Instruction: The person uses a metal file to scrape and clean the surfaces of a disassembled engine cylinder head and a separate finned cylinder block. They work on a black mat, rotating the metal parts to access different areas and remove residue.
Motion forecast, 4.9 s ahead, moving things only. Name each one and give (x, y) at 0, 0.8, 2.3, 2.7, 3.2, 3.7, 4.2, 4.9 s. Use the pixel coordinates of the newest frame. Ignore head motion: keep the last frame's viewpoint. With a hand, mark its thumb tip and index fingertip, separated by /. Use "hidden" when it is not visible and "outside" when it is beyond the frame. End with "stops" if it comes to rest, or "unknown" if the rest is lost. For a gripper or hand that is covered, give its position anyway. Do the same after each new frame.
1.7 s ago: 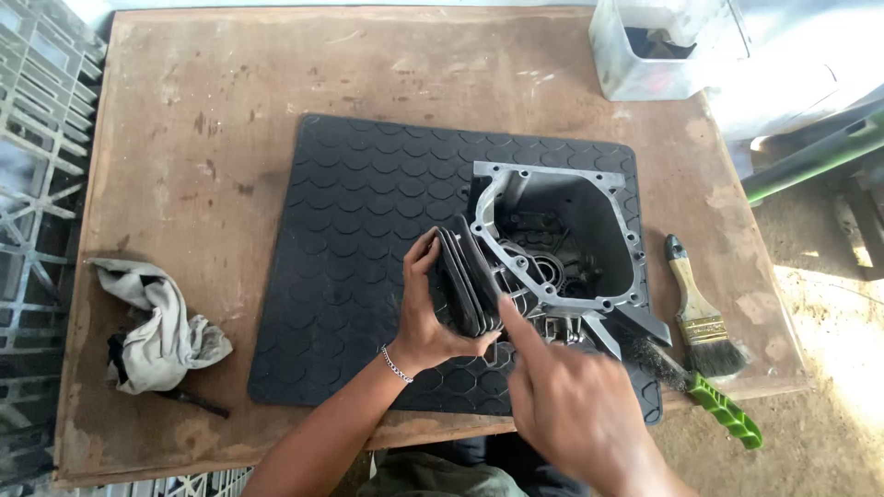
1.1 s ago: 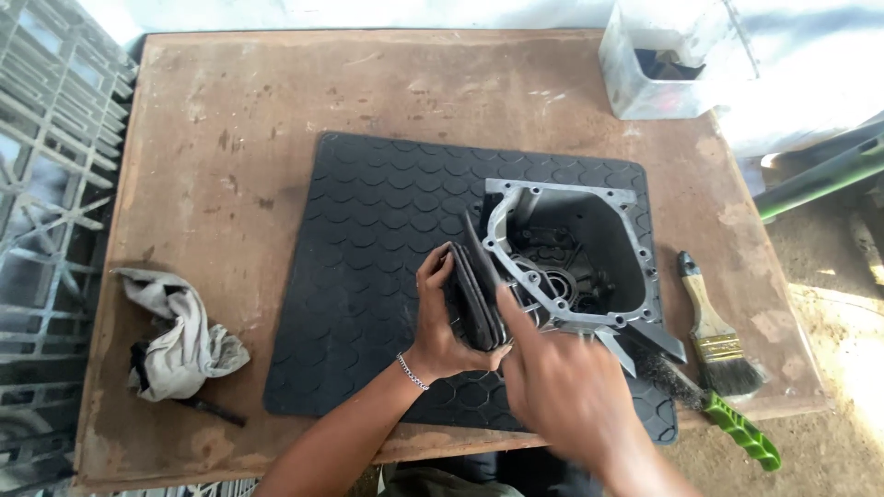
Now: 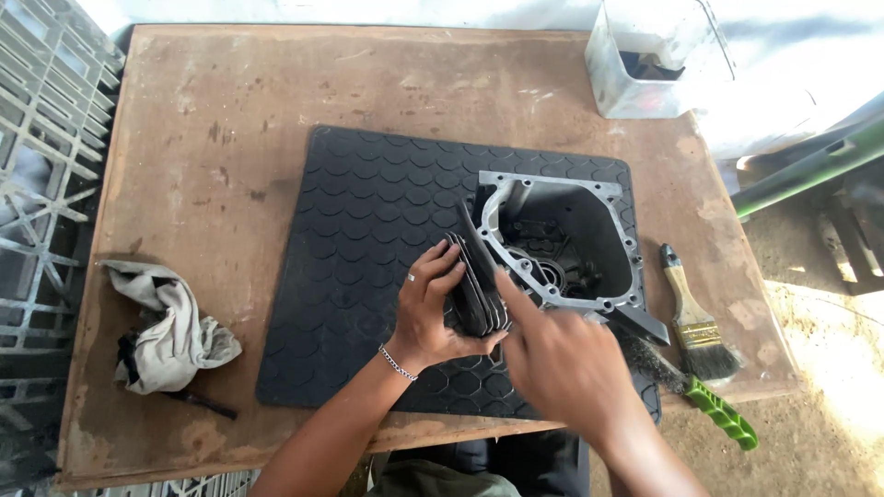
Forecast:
black wire brush with red handle: (489, 260) (477, 250) (464, 229) (484, 265) (499, 286) (471, 226) (472, 235) (484, 263)
right hand: (514, 331)/(511, 269) (502, 331)/(502, 262) (490, 295)/(473, 235) (507, 342)/(508, 277) (540, 373)/(526, 300) (498, 297)/(494, 236) (498, 309)/(496, 242) (516, 346)/(506, 279)

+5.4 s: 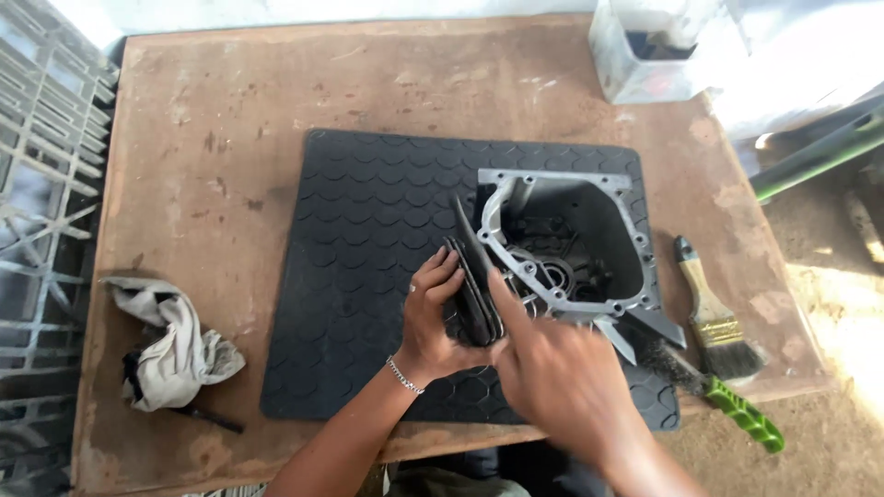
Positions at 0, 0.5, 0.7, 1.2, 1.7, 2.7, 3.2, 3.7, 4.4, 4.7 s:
black wire brush with red handle: (481, 260) (473, 245) (500, 306) (498, 298) (489, 276) (471, 238) (463, 231) (471, 232) (460, 224) (504, 310)
right hand: (512, 338)/(507, 269) (498, 321)/(500, 255) (532, 401)/(524, 326) (541, 390)/(528, 315) (518, 368)/(513, 295) (504, 307)/(496, 243) (495, 297)/(478, 244) (499, 300)/(492, 235) (491, 285)/(473, 234) (551, 398)/(536, 328)

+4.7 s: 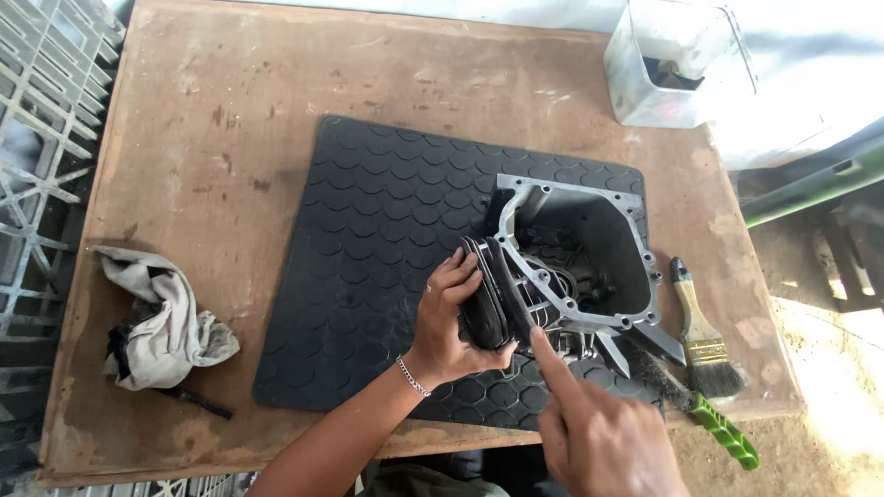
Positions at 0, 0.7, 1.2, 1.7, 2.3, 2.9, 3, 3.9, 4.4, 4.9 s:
grey metal engine block with finned cylinder: (561, 268) (561, 268) (566, 269) (566, 263) (565, 262) (560, 270) (556, 269) (536, 274) (531, 268) (536, 265)
black wire brush with red handle: (519, 312) (519, 303) (522, 276) (494, 227) (495, 238) (544, 269) (540, 275) (593, 253) (582, 242) (575, 242)
left hand: (514, 331)/(483, 280) (514, 332)/(480, 278) (518, 331)/(479, 278) (521, 350)/(479, 274) (512, 342)/(475, 272) (484, 334)/(463, 260) (466, 326)/(452, 250) (450, 323)/(430, 248) (451, 327)/(437, 254) (464, 324)/(447, 258)
right hand: (561, 404)/(550, 332) (557, 394)/(548, 323) (552, 355)/(545, 288) (518, 300)/(515, 233) (521, 305)/(517, 241) (587, 347)/(567, 281) (587, 354)/(565, 288) (629, 333)/(618, 264) (622, 323)/(610, 261) (613, 323)/(598, 262)

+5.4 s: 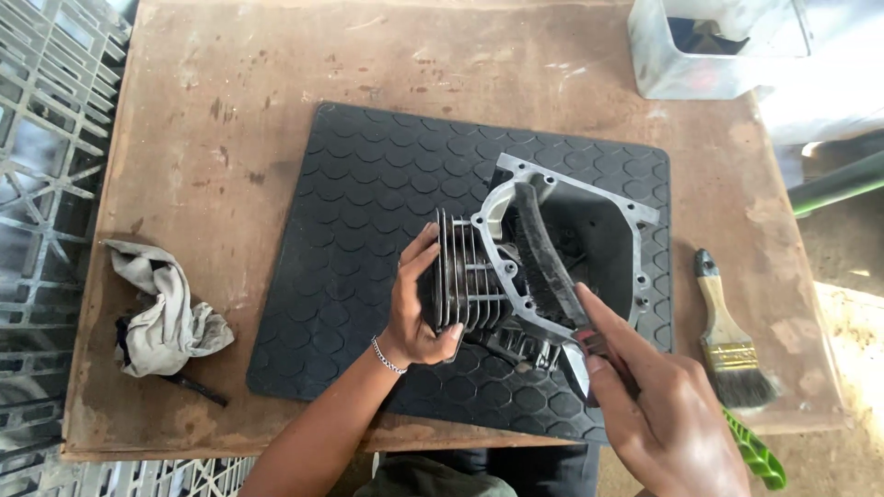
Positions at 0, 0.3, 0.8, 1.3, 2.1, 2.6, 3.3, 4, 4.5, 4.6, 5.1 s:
black wire brush with red handle: (558, 276) (547, 296) (520, 301) (498, 265) (497, 299) (472, 237) (481, 261) (480, 262) (502, 307) (498, 294) (501, 315)
left hand: (461, 326)/(442, 249) (461, 327)/(441, 255) (469, 327)/(447, 254) (468, 326)/(448, 255) (491, 338)/(452, 263) (501, 346)/(450, 255) (505, 343)/(448, 244) (504, 346)/(448, 246) (499, 347)/(457, 274) (496, 346)/(461, 278) (497, 357)/(461, 278)
right hand: (597, 375)/(586, 296) (585, 394)/(577, 317) (546, 394)/(545, 317) (524, 338)/(523, 278) (531, 395)/(528, 313) (498, 320)/(497, 245) (517, 345)/(511, 274) (505, 346)/(505, 277) (538, 390)/(535, 328) (532, 374)/(526, 315) (544, 399)/(535, 337)

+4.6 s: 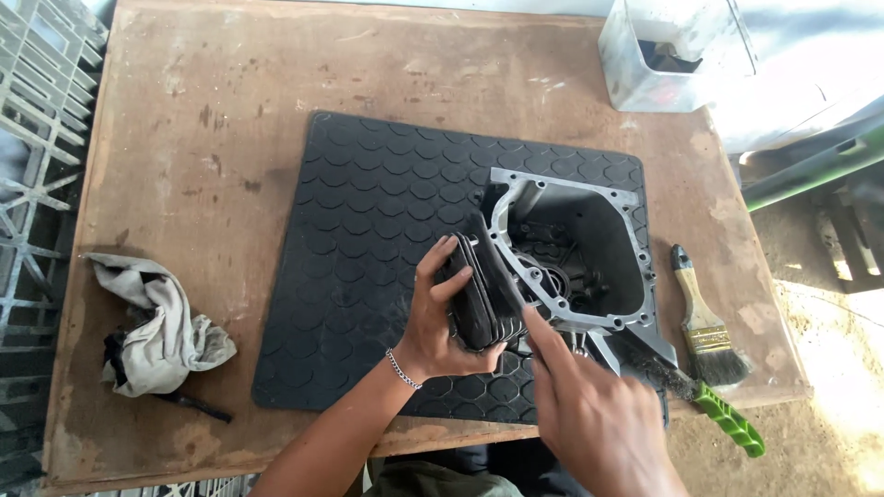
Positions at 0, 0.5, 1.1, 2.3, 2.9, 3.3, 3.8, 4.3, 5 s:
grey metal engine block with finned cylinder: (557, 264) (554, 263) (564, 265) (561, 274) stops
black wire brush with red handle: (508, 287) (513, 306) (527, 299) (543, 340) (545, 341) (552, 349) (533, 336) (519, 324) (557, 365)
left hand: (502, 337)/(473, 273) (505, 348)/(470, 274) (501, 357)/(485, 276) (544, 390)/(494, 323) (546, 383)/(508, 331) (546, 392)/(510, 341) (549, 392)/(519, 341) (548, 395)/(519, 349) (554, 398)/(519, 357)
right hand: (546, 360)/(538, 305) (560, 382)/(548, 325) (574, 368)/(560, 320) (601, 409)/(579, 360) (609, 407)/(583, 354) (618, 414)/(591, 360) (597, 391)/(568, 344) (585, 379)/(555, 327) (640, 437)/(601, 382)

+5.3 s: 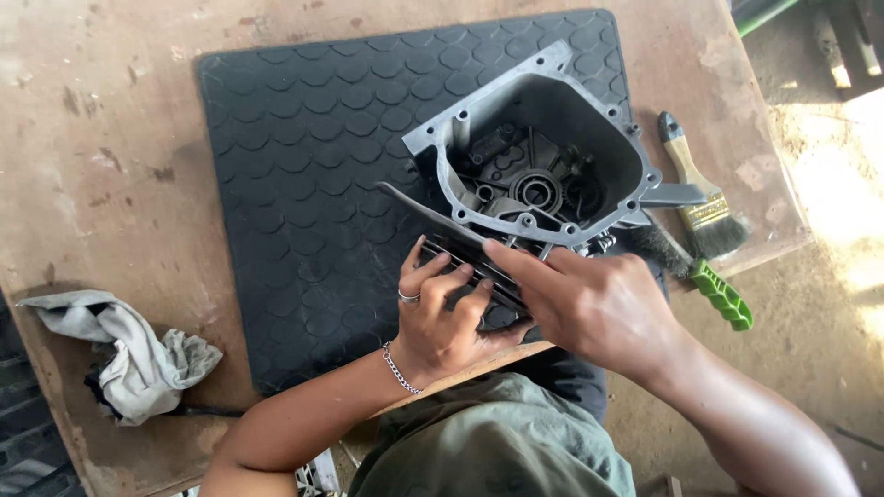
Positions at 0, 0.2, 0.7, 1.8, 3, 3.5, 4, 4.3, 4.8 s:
black wire brush with red handle: (459, 232) (526, 279) (517, 267) (519, 272) (530, 284) (540, 294) (543, 295) (460, 238) (449, 233)
right hand: (535, 283)/(500, 242) (612, 337)/(573, 287) (600, 320)/(562, 270) (600, 322)/(560, 276) (612, 338)/(573, 286) (630, 351)/(587, 297) (634, 350)/(586, 304) (536, 292)/(498, 239) (526, 284)/(483, 233)

